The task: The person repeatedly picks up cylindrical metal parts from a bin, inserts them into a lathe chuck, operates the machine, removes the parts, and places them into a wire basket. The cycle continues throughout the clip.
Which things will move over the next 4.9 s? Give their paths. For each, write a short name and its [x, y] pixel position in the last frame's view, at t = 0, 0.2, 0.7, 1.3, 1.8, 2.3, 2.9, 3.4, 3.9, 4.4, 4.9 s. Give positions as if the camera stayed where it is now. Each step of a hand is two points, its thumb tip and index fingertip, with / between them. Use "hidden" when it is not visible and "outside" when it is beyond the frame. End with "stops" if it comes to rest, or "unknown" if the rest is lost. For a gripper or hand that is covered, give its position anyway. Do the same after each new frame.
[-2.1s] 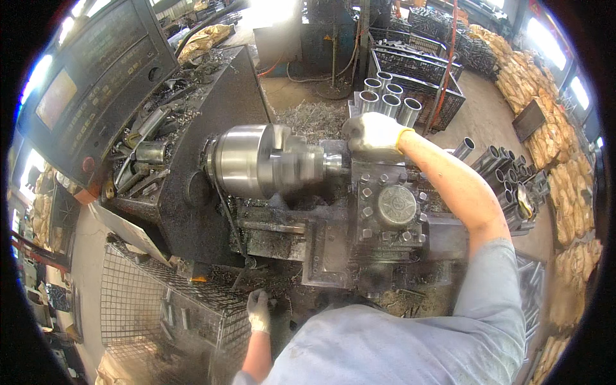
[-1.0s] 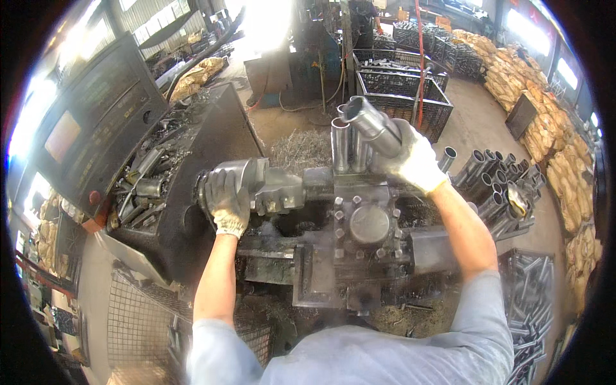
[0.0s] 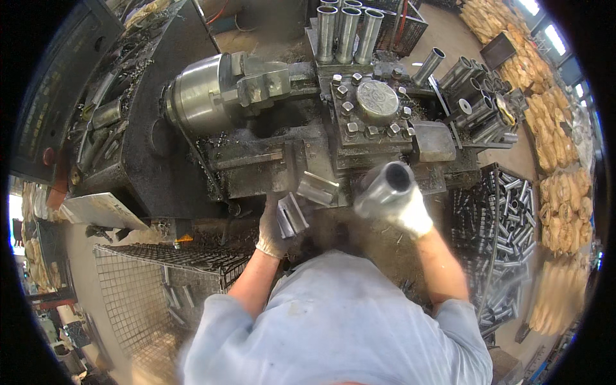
flared steel tube: [383, 190] [385, 176] [387, 177] [387, 177] [387, 177] [387, 177] [387, 177] [387, 177] [387, 177] [387, 177] [295, 343]
flared steel tube: [368, 37] [368, 37] [365, 40] [259, 173] [275, 172] [320, 64] [306, 85] [300, 78] [300, 78] [300, 78] hidden
split steel sleeve half: [291, 216] [292, 206] [283, 203] [249, 182] [268, 181] [329, 66] hidden hidden hidden hidden hidden
split steel sleeve half: [318, 189] [318, 189] [318, 189] [309, 183] [290, 170] [327, 63] hidden hidden hidden hidden hidden
left hand: [267, 189]/[297, 191] [259, 187]/[294, 181] [259, 194]/[273, 177] [266, 162]/[249, 143] [227, 171]/[262, 148] [236, 211]/[237, 204] [174, 259]/[187, 258] [168, 246]/[165, 249] [80, 116]/[59, 105] [309, 269]/[302, 264] [309, 348]/[298, 345]
right hand: [362, 205]/[365, 183] [373, 187]/[379, 172] [365, 25]/[370, 19] [303, 182]/[297, 153] [285, 195]/[299, 172] [345, 60]/[334, 46] [319, 97]/[322, 86] [376, 62]/[373, 41] [454, 184]/[455, 167] [398, 202]/[402, 167] [301, 324]/[296, 309]

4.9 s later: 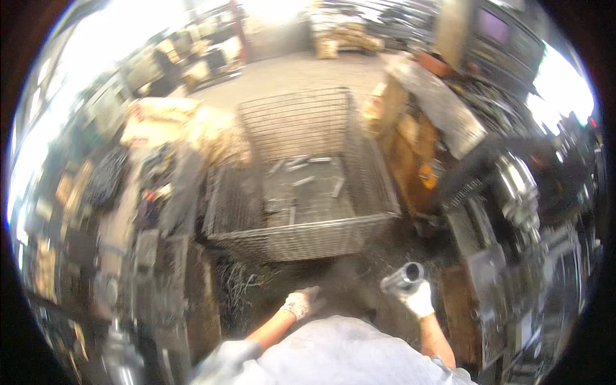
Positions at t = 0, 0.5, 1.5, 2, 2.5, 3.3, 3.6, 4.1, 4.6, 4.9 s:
flared steel tube: [401, 278] [177, 300] [154, 296] [154, 296] [154, 296] [154, 296] [154, 296] [154, 296] [180, 353] [175, 375]
flared steel tube: hidden [118, 325] [118, 325] [118, 325] [122, 325] [104, 333] [171, 343] [233, 216] hidden hidden
split steel sleeve half: hidden hidden hidden hidden hidden [118, 319] [188, 336] [191, 362] [194, 359] [189, 378]
split steel sleeve half: hidden hidden hidden hidden hidden [110, 315] [180, 330] stops
round steel lathe chuck: [122, 361] [122, 361] [122, 361] [119, 371] stops
left hand: [324, 300]/[318, 290] [241, 355]/[241, 357] outside [135, 365]/[114, 361] [121, 364]/[103, 362] [124, 339]/[114, 344] [176, 336]/[179, 332] [179, 369]/[178, 354] [175, 361]/[181, 349] [171, 377]/[174, 365]
right hand: [391, 285]/[399, 279] [200, 306]/[195, 294] [108, 278]/[104, 276] [112, 282]/[113, 278] [135, 317]/[131, 315] [124, 317]/[102, 306] [198, 340]/[188, 331] [243, 213]/[242, 198] [183, 336]/[168, 336] [172, 340]/[173, 332]

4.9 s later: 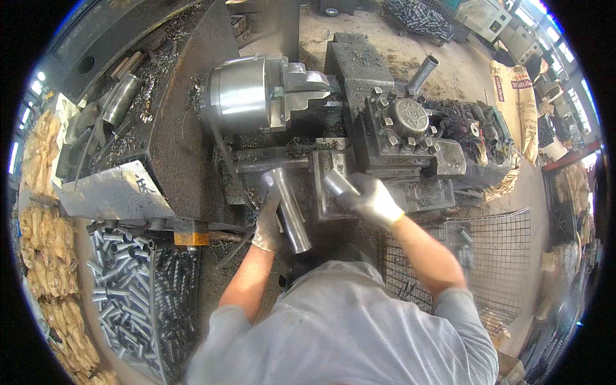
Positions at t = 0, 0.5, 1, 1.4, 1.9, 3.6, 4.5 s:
flared steel tube: [288, 210] [320, 124] [340, 92] [332, 92] [333, 84] hidden hidden
split steel sleeve half: [282, 218] [352, 143] hidden hidden hidden hidden hidden
split steel sleeve half: [340, 186] [350, 123] hidden hidden hidden hidden hidden
left hand: [274, 186]/[293, 188] [320, 138]/[320, 133] [231, 251]/[234, 249] [182, 262]/[193, 259] [181, 252]/[174, 255] [445, 377]/[450, 370] [258, 374]/[261, 372]
right hand: [340, 196]/[344, 185] [368, 156]/[356, 100] [356, 106]/[350, 93] [348, 109]/[352, 100] [390, 79]/[385, 68] outside [174, 352]/[171, 348]

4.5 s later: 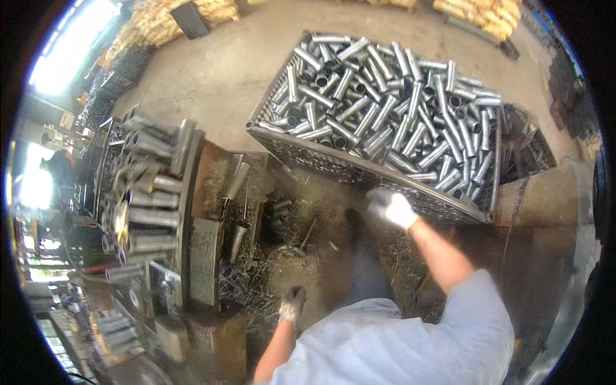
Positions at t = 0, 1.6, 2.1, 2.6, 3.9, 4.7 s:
flared steel tube: [151, 370] [151, 370] [151, 370] [151, 370] [153, 371] [158, 358]
flared steel tube: hidden outside outside [196, 384] outside outside
flared steel tube: hidden [339, 94] [194, 368] [203, 380] stops
left hand: [301, 291]/[301, 290] [336, 384]/outside outside [202, 376]/[191, 376] outside outside
right hand: [370, 210]/[369, 195] [317, 117]/[323, 110] [194, 371]/[184, 362] [207, 384]/[196, 377] [155, 365]/[152, 358] [160, 357]/[160, 349]

